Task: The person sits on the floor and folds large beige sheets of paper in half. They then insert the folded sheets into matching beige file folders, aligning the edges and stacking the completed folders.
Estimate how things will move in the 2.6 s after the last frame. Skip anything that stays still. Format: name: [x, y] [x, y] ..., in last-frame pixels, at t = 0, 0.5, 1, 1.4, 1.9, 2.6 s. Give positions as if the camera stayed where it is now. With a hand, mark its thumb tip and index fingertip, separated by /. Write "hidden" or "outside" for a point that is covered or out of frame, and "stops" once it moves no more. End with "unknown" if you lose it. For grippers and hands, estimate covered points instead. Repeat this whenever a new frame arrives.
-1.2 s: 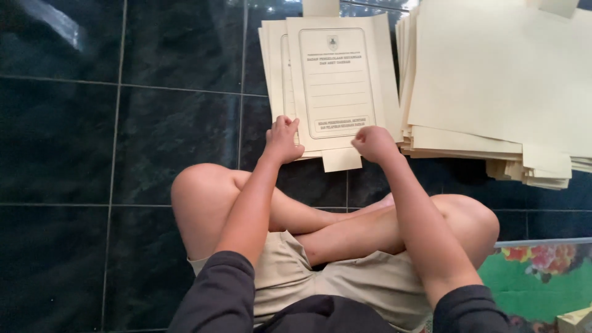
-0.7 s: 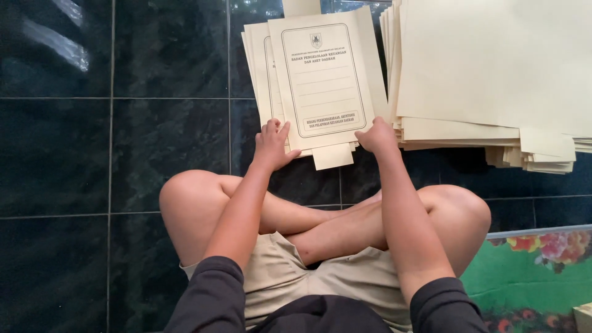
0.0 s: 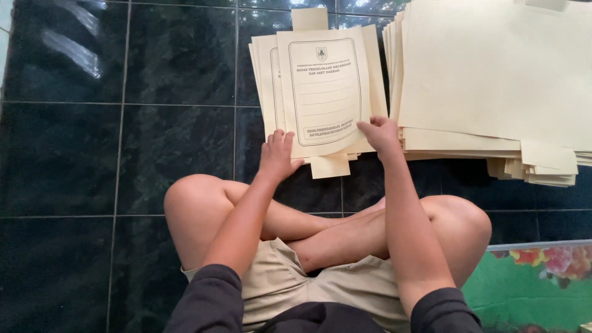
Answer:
beige file folder with printed cover: [328, 91] [314, 91] [301, 95] stops
left hand: [303, 163]/[291, 133] [329, 189]/[327, 178] [305, 171]/[308, 147] [305, 170]/[306, 147] [299, 164]/[298, 148] [302, 172]/[310, 157]
right hand: [358, 126]/[368, 122] [300, 133]/[290, 139] [337, 190]/[331, 149] [336, 188]/[333, 148] [333, 154]/[337, 141] [321, 157]/[328, 156]

